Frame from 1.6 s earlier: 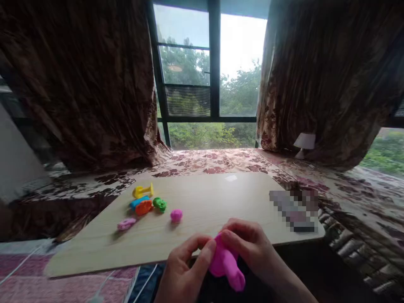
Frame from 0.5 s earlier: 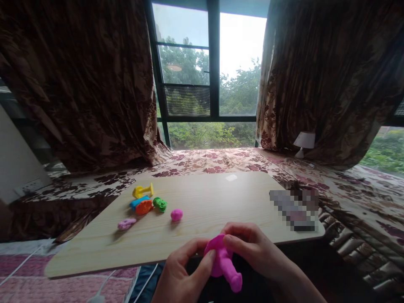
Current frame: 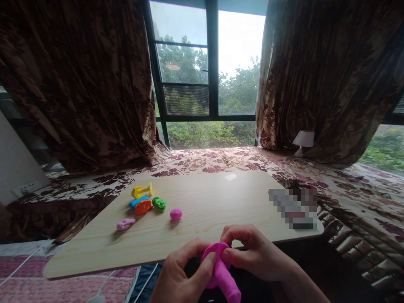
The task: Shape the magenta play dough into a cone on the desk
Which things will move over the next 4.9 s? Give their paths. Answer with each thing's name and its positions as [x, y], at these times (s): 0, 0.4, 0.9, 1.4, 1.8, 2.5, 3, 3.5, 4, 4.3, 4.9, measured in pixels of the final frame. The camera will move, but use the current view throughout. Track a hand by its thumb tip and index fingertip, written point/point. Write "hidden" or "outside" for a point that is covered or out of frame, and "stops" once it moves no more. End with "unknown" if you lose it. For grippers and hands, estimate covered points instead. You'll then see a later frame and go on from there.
magenta play dough stem with flat round base: [221, 271] [220, 268] [225, 274] [222, 263] [220, 256] [227, 266] [230, 263] [230, 260] [231, 257] [233, 264] [228, 262]
left hand: [219, 252]/[225, 253] [217, 249]/[223, 251] [221, 252]/[227, 257] [218, 246]/[225, 247] [217, 244]/[221, 240] [224, 253]/[232, 252] [224, 249]/[231, 248] [225, 255]/[233, 259] [231, 259]/[234, 249] [232, 263]/[236, 256] [223, 246]/[229, 242]
right hand: [223, 256]/[222, 259] [223, 248]/[219, 249] [222, 245]/[222, 251] [226, 236]/[223, 247] [232, 232]/[229, 248] [224, 240]/[224, 249] [227, 237]/[228, 250] [227, 232]/[223, 239] [230, 234]/[230, 245] [225, 235]/[225, 249] [228, 239]/[226, 248]

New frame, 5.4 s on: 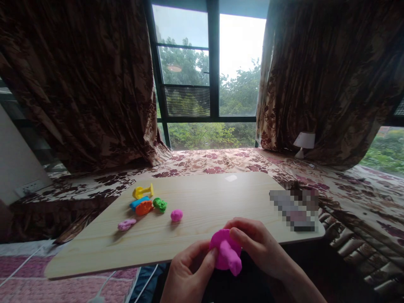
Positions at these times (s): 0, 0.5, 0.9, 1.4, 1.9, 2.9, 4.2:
magenta play dough stem with flat round base: [226, 251] [230, 266] [229, 255] [228, 254] [229, 255] [215, 230] [218, 222]
left hand: [223, 249]/[226, 240] [227, 253]/[234, 249] [225, 252]/[232, 242] [224, 253]/[231, 246] [225, 249]/[233, 246] [214, 230]/[216, 228] [216, 223]/[220, 220]
right hand: [230, 231]/[223, 238] [222, 242]/[218, 253] [228, 233]/[227, 247] [227, 231]/[219, 236] [231, 236]/[229, 245] [227, 233]/[221, 218] [222, 223]/[219, 224]

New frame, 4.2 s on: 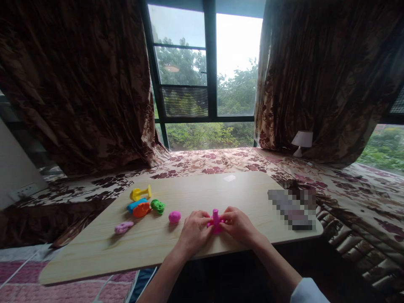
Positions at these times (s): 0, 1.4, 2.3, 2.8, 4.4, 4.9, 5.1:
yellow play dough mushroom shape: [141, 194] [141, 194] [139, 186] [148, 190] hidden [183, 220] [184, 226]
left hand: [214, 224]/[218, 220] [207, 219]/[206, 211] [142, 186]/[140, 182] [152, 185]/[152, 180] unknown
right hand: [220, 224]/[217, 224] [217, 223]/[215, 219] [217, 220]/[217, 225] [218, 220]/[217, 226] [228, 217]/[223, 206] [204, 222]/[199, 223] [201, 228]/[196, 230]

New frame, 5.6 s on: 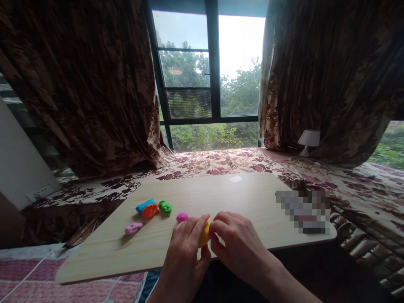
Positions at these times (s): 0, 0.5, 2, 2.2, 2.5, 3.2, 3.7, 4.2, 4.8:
yellow play dough mushroom shape: [205, 233] [182, 225] hidden [121, 222] [124, 215] [127, 216] stops
left hand: [200, 244]/[210, 217] [183, 219]/[181, 206] unknown
right hand: [214, 234]/[214, 240] [239, 211]/[238, 214] [236, 215]/[233, 221] [235, 215]/[232, 221] [237, 214]/[234, 220] [230, 227]/[225, 220] [226, 224]/[226, 229] [221, 219]/[222, 218] [221, 216]/[221, 215]

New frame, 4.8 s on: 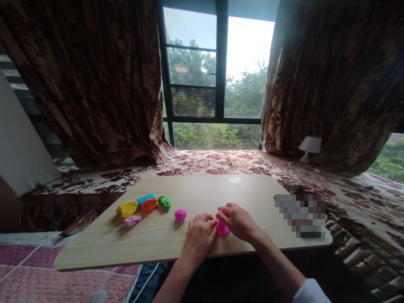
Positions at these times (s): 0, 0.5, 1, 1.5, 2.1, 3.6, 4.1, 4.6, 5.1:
left hand: [217, 225]/[222, 227] [210, 220]/[214, 215] [210, 221]/[216, 221] [211, 221]/[216, 220] [212, 221]/[216, 222] [221, 227]/[225, 222] stops
right hand: [220, 215]/[220, 214] [224, 221]/[223, 224] [224, 225]/[223, 227] [226, 223]/[225, 222] [225, 222]/[228, 228] [246, 217]/[239, 217] [234, 219]/[233, 221] [238, 222]/[236, 224] [231, 222]/[230, 227]

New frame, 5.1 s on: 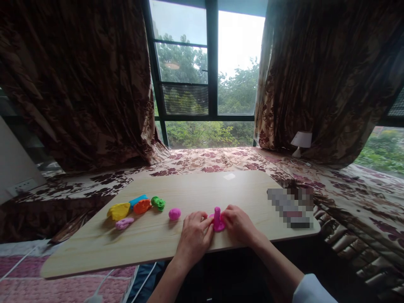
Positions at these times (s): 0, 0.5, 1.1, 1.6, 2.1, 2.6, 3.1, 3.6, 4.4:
left hand: [213, 224]/[217, 218] [213, 224]/[218, 217] [213, 225]/[218, 220] [214, 225]/[218, 219] [214, 225]/[218, 219] [212, 224]/[216, 218] [205, 220]/[211, 217] [209, 224]/[217, 219] [209, 223]/[215, 218]
right hand: [225, 218]/[223, 223] [233, 221]/[223, 221] [233, 227]/[223, 227] [233, 224]/[224, 227] [237, 221]/[224, 223] [228, 218]/[222, 217] [221, 217]/[217, 218] [218, 219]/[219, 220] [216, 206]/[216, 214]

